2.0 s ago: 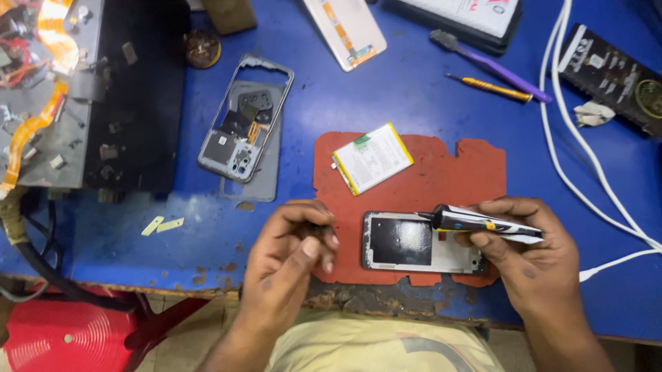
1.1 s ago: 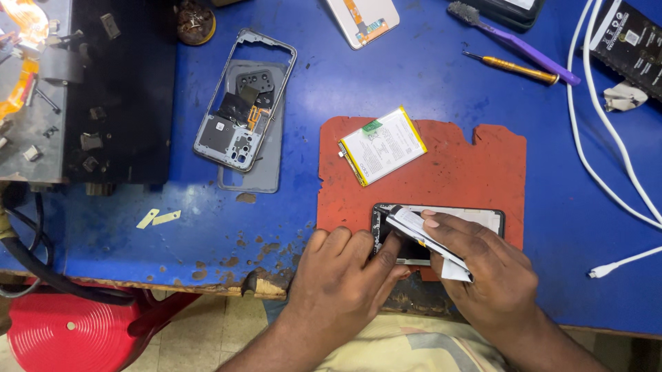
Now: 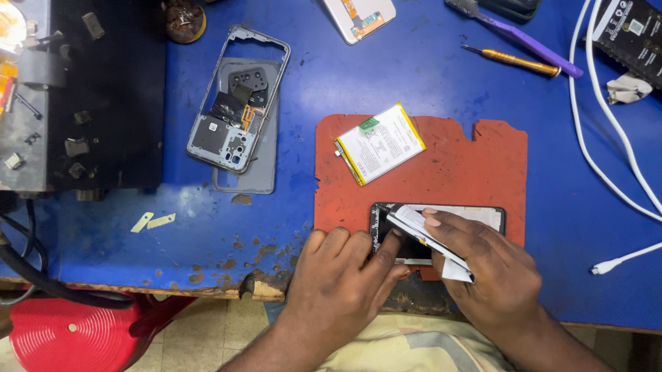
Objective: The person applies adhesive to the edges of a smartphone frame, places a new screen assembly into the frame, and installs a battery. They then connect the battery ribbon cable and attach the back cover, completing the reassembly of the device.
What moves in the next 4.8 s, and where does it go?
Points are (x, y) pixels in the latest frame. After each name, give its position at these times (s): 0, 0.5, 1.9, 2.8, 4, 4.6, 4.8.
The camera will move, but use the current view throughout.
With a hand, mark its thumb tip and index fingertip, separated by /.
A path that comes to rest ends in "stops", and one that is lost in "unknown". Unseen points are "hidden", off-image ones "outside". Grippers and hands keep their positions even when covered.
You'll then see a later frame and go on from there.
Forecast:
black and yellow glue tube: (426, 239) (434, 241) (448, 240) (472, 241) (525, 250) (554, 254) (560, 256)
right hand: (436, 247)/(433, 222) (442, 250)/(442, 223) (455, 250)/(457, 224) (477, 251)/(479, 223) (530, 254)/(540, 233) (564, 256)/(571, 232) (571, 262)/(577, 237)

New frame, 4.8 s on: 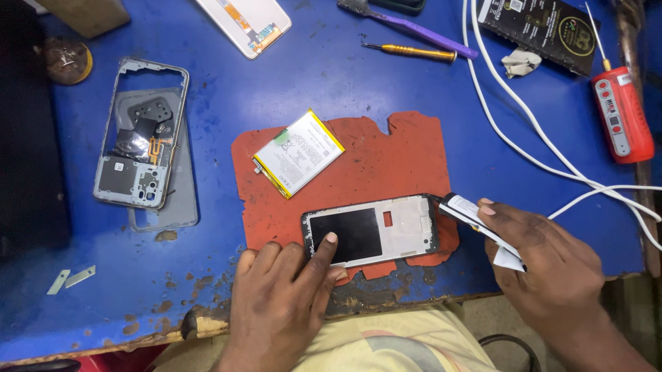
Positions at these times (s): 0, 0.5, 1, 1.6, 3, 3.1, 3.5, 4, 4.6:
black and yellow glue tube: (480, 228) (475, 241) (468, 263) (469, 277) (356, 237) (357, 235) (356, 243) (359, 248) (362, 255)
left hand: (338, 277)/(333, 239) (341, 278)/(327, 242) (334, 284)/(319, 244) (330, 283)/(317, 245) (314, 280)/(293, 257) stops
right hand: (491, 231)/(489, 208) (496, 274)/(481, 227) (502, 313)/(479, 252) (502, 323)/(485, 267) (363, 242)/(362, 223) (365, 241)/(361, 221) (362, 247)/(362, 230) (365, 253)/(364, 234) (369, 256)/(364, 239)

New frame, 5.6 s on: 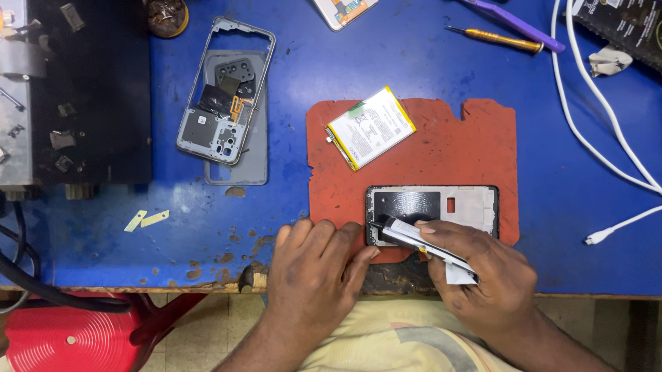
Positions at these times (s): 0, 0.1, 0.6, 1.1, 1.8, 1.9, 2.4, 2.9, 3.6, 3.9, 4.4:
black and yellow glue tube: (427, 246) (427, 247) (426, 253) (425, 261) (426, 256) (428, 255) (434, 246) (455, 244) (484, 242) (499, 245) (522, 246)
left hand: (372, 253)/(357, 230) (372, 254)/(357, 231) (372, 252)/(357, 230) (369, 254)/(363, 222) (359, 269)/(374, 222) (358, 270)/(373, 223) (355, 271)/(370, 225) (363, 262)/(374, 224) (371, 257)/(373, 220) stops
right hand: (431, 251)/(432, 228) (430, 253)/(430, 229) (433, 258)/(428, 235) (431, 268)/(422, 243) (432, 267)/(422, 239) (433, 264)/(422, 238) (446, 261)/(425, 234) (469, 262)/(448, 229) (504, 262)/(477, 228) (519, 262)/(491, 231) (542, 264)/(514, 233)

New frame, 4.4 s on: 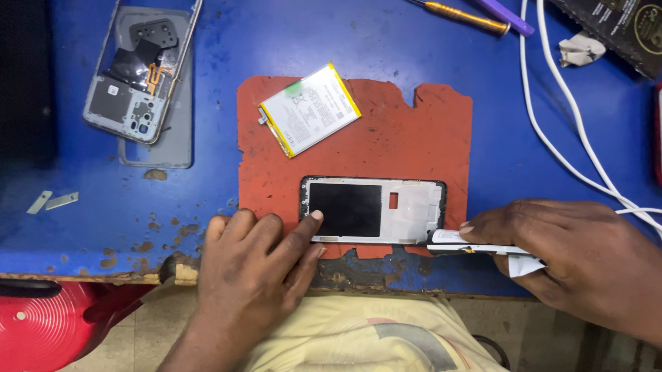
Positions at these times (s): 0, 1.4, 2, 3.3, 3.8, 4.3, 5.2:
black and yellow glue tube: (479, 246) (509, 207) outside (414, 202) (415, 201) (413, 203) (430, 228)
black glue cap: hidden hidden (246, 231) (341, 171) (344, 169) (343, 176) (352, 169)
left hand: (317, 249)/(316, 214) (318, 248)/(318, 212) (265, 238)/(264, 201) (291, 200)/(274, 141) (300, 195)/(282, 137) (306, 193)/(286, 144) (337, 183)/(323, 139)
right hand: (498, 265)/(472, 232) (529, 219)/(496, 187) (638, 181)/(655, 143) (415, 194)/(411, 168) (415, 194)/(410, 166) (415, 196)/(409, 167) (416, 216)/(437, 195)

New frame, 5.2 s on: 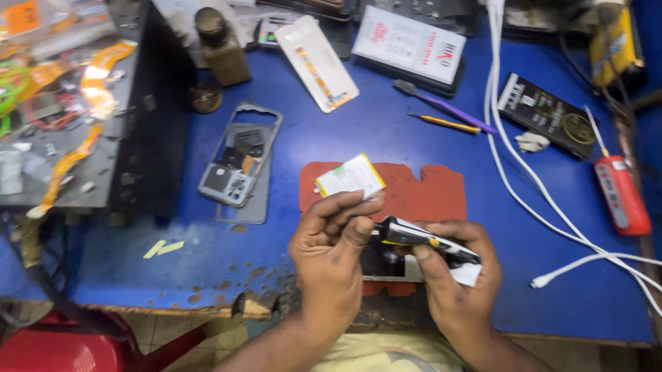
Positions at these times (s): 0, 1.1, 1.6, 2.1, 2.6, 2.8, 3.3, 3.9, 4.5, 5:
black and yellow glue tube: (427, 243) hidden hidden hidden (450, 196) stops
black glue cap: (370, 227) hidden hidden hidden (444, 155) stops
tiny thin speaker grille strip: hidden hidden hidden hidden hidden hidden hidden (346, 259) (348, 268) (367, 264)
left hand: (367, 219)/(356, 196) (214, 319)/(212, 308) (104, 315)/(92, 312) (145, 282)/(136, 277) (236, 229)/(238, 222) (242, 217)/(241, 209) (250, 212)/(242, 207) (337, 257)/(331, 240) (343, 273)/(326, 244) (318, 278)/(313, 266)

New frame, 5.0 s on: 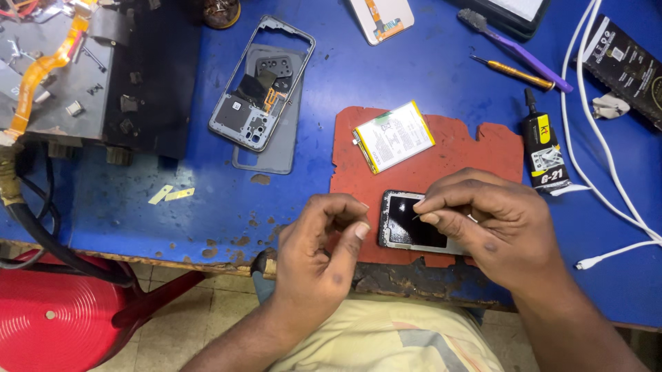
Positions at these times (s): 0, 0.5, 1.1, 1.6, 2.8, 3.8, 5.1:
tiny thin speaker grille strip: (417, 216) (414, 218) (398, 223) (384, 227) (379, 236) (366, 241) (370, 230)
left hand: (361, 226)/(357, 212) (356, 232)/(361, 221) (370, 233)/(364, 231) (370, 237)/(365, 235) (368, 241)/(363, 235) (370, 246)/(355, 240) (358, 235)/(358, 234)
right hand: (435, 217)/(427, 207) (429, 219)/(422, 208) (409, 227)/(403, 216) (402, 233)/(396, 220) (394, 239)/(390, 227) (371, 235)/(385, 224) (474, 198)/(482, 200)

